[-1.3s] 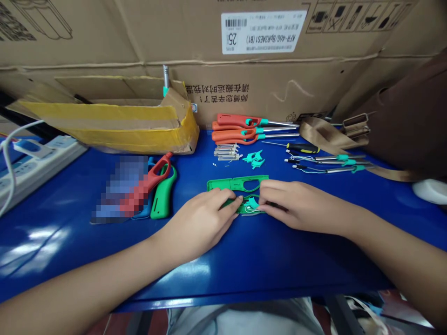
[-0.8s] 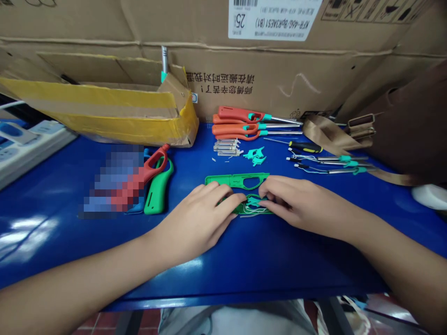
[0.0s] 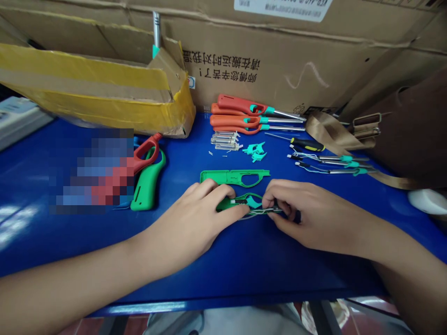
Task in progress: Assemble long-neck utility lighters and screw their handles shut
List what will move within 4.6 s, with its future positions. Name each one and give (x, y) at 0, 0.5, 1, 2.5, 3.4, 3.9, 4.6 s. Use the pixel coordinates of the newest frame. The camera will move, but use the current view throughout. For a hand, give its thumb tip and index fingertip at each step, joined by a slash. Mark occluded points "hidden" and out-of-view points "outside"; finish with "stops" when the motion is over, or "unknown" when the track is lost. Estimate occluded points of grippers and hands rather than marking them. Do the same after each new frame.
left hand: (221, 216)/(247, 210) (222, 215)/(246, 210) (222, 215)/(244, 210) (223, 215)/(244, 210) (233, 213)/(242, 199) stops
right hand: (277, 214)/(270, 213) (267, 209)/(268, 216) (259, 208)/(265, 213) (261, 209)/(262, 213) (262, 203)/(262, 211) (269, 206)/(263, 212) (267, 205)/(260, 210)

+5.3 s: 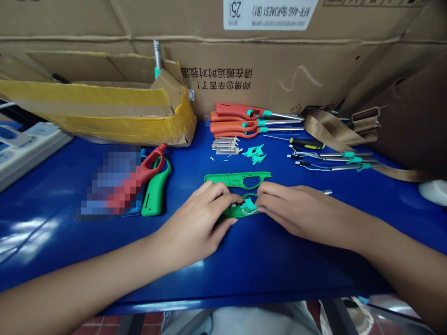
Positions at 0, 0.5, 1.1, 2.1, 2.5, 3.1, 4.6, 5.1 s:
left hand: (233, 217)/(243, 204) (231, 220)/(241, 206) (232, 220)/(241, 207) (230, 220)/(251, 202) (226, 221)/(247, 202) (231, 215)/(244, 194) (225, 213)/(252, 208) (227, 214)/(254, 210)
right hand: (267, 208)/(261, 213) (263, 211)/(262, 214) (264, 208)/(264, 213) (259, 210)/(257, 216) (264, 211)/(259, 212) (275, 201)/(274, 201) (270, 208)/(274, 214) (272, 210)/(279, 223)

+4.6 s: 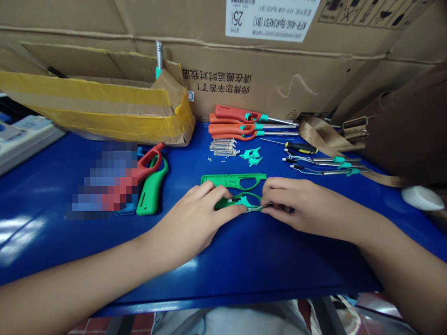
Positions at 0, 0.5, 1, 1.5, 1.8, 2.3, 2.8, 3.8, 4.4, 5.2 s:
left hand: (221, 214)/(248, 209) (223, 214)/(250, 211) (223, 212)/(247, 211) (232, 215)/(236, 209) (237, 212)/(234, 191) (238, 227)/(229, 192) (228, 214)/(226, 192) (219, 168)/(221, 165) (225, 153)/(225, 151) (233, 209)/(228, 207)
right hand: (265, 209)/(269, 215) (267, 211)/(273, 223) (261, 218)/(258, 223) (259, 219)/(252, 220) (255, 214)/(257, 216) (268, 171)/(254, 162) (270, 169)/(256, 160) (253, 206)/(250, 197) (255, 211)/(251, 209) (255, 206)/(256, 208)

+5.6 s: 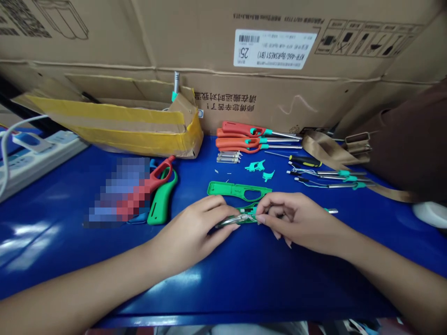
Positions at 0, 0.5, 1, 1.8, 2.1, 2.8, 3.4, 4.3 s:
right hand: (255, 217)/(257, 220) (258, 220)/(255, 227) (259, 219)/(257, 225) (258, 221)/(256, 226) stops

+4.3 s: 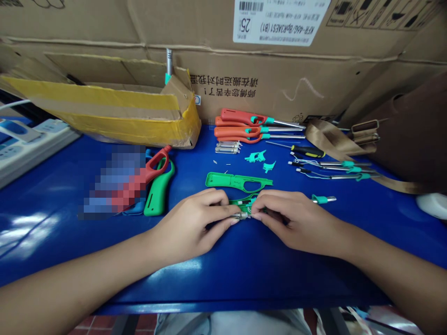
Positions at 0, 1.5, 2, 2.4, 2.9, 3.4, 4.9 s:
left hand: (234, 221)/(245, 217) (237, 220)/(245, 215) (236, 220)/(244, 215) (237, 223)/(243, 218) (237, 220)/(243, 215) (237, 222)/(243, 217) (231, 214)/(240, 207)
right hand: (258, 214)/(253, 221) (259, 216)/(251, 221) (258, 215)/(249, 220) (257, 219)/(249, 225) (255, 217)/(249, 218) (259, 216)/(252, 219) (256, 214)/(244, 198)

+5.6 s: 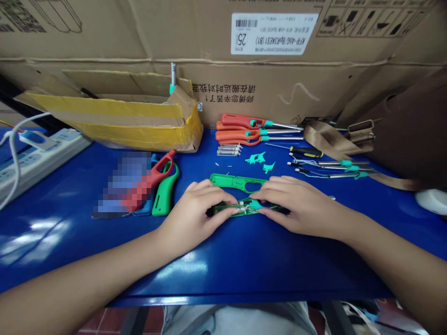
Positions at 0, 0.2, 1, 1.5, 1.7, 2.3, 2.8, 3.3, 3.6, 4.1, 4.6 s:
open green lighter body with metal neck: (249, 207) (249, 207) (250, 206) (246, 206) (244, 205) (249, 201) (249, 198) stops
left hand: (238, 210)/(237, 207) (239, 212)/(238, 210) (233, 213)/(236, 209) (234, 212)/(237, 209) (234, 212)/(238, 207) (230, 210)/(231, 206) (228, 213)/(249, 206) (219, 214)/(250, 203) stops
right hand: (260, 210)/(251, 203) (260, 211)/(251, 204) (261, 208)/(253, 198) (262, 224)/(242, 207) (262, 228)/(240, 205) (275, 203)/(265, 193) (269, 216)/(264, 213) (266, 210)/(257, 209) (265, 211)/(254, 211) (264, 215)/(249, 208) (263, 217)/(251, 208)

